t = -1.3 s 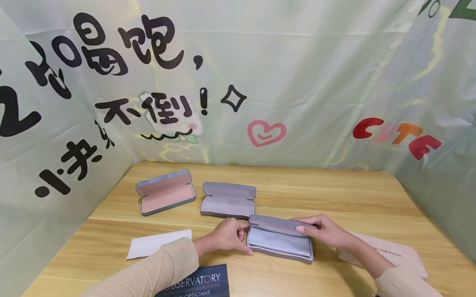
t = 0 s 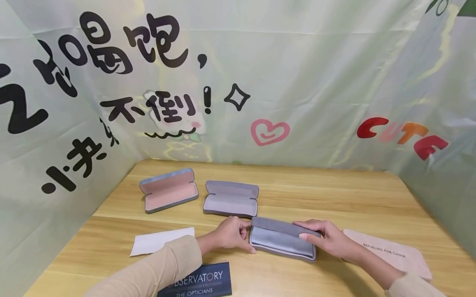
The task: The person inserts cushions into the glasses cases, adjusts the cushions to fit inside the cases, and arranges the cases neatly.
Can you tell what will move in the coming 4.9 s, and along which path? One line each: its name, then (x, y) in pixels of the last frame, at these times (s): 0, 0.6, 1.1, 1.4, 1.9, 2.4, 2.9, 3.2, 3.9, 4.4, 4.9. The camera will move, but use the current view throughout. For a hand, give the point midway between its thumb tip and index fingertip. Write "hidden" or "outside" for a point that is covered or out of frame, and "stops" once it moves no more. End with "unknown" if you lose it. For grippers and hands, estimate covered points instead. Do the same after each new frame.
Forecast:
gray-purple glasses case: (283, 239) (284, 239) (285, 239) (285, 239) (286, 240) (292, 239) stops
left hand: (260, 238) (260, 238) (262, 238) (262, 239) (262, 238) (267, 241) (271, 240) (267, 236) (249, 234) (228, 242) (213, 251)
right hand: (302, 230) (301, 233) (300, 240) (300, 244) (301, 244) (309, 241) (311, 240) (312, 237) (301, 226) (286, 235) (267, 249)

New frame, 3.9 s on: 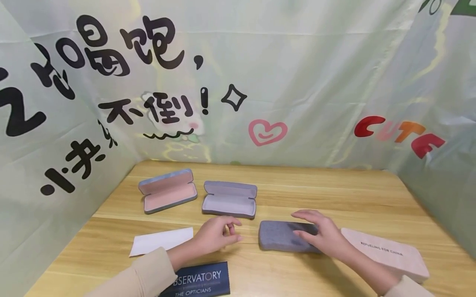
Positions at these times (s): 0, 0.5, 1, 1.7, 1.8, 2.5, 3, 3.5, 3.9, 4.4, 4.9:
navy Observatory cloth: (195, 280) (195, 280) (195, 280) (195, 280) (195, 280) (194, 279) (194, 280) (194, 282) (199, 275) (201, 270) (202, 267)
left hand: (246, 233) (226, 242) (211, 251) (194, 268) (192, 269) (179, 277) (178, 280) (178, 280) (183, 274) (186, 271) (188, 266)
right hand: (298, 225) (283, 234) (264, 249) (243, 265) (241, 265) (227, 266) (221, 269) (227, 277) (231, 266) (232, 258) (231, 262)

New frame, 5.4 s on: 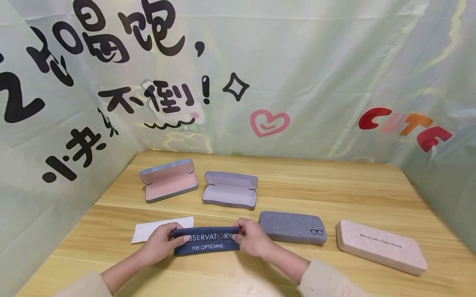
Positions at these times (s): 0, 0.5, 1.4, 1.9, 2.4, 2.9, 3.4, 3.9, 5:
navy Observatory cloth: (206, 241) (212, 225) (220, 208) (225, 197) (228, 192) stops
left hand: (191, 239) (196, 220) (203, 201) (207, 191) (212, 187) (212, 187) (212, 188) stops
right hand: (235, 238) (242, 221) (250, 206) (253, 195) (256, 193) (258, 194) (257, 194) (258, 194) (259, 197)

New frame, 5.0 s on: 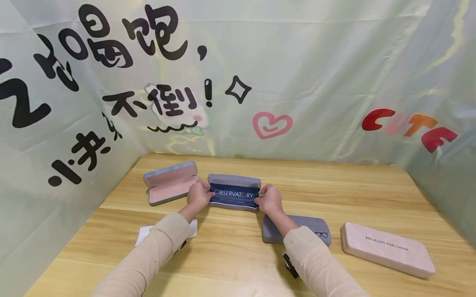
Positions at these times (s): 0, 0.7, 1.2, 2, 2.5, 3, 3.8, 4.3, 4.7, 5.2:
gray-purple glasses case: (234, 191) (232, 192) (232, 196) (226, 203) stops
navy Observatory cloth: (234, 196) (233, 196) (233, 199) (228, 206) stops
left hand: (215, 193) (215, 193) (216, 205) (208, 213) (208, 215) (208, 215) (209, 214) (209, 213) (210, 211) (208, 217)
right hand: (262, 199) (261, 199) (263, 200) (257, 206) (255, 192) (251, 187) (247, 189) (246, 191) (245, 195) (244, 198)

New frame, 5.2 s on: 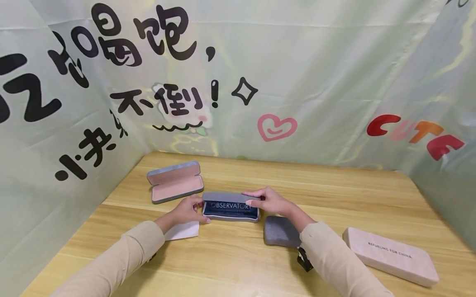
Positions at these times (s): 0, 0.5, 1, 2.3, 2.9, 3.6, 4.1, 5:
left hand: (210, 217) (213, 215) (213, 216) (215, 211) (219, 208) (204, 206) (190, 210) (169, 218)
right hand: (247, 199) (248, 200) (248, 201) (248, 211) (254, 209) (248, 206) (231, 206) (199, 223)

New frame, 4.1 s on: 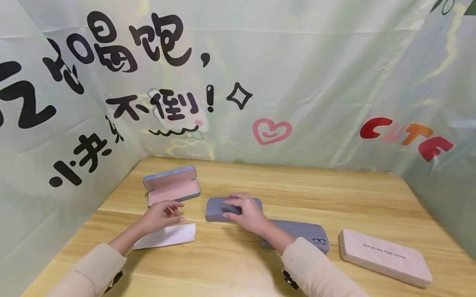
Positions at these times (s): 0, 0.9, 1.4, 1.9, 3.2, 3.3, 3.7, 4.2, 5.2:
white folded cloth: (166, 236) (166, 236) (164, 236) (165, 239) (175, 229) (175, 229) (177, 221) (176, 212) (178, 213)
left hand: (186, 214) (165, 222) (157, 234) (157, 241) (161, 233) (162, 233) (161, 225) (163, 211) (165, 211)
right hand: (227, 209) (195, 227) (188, 231) (189, 237) (204, 229) (203, 228) (203, 220) (203, 217) (202, 216)

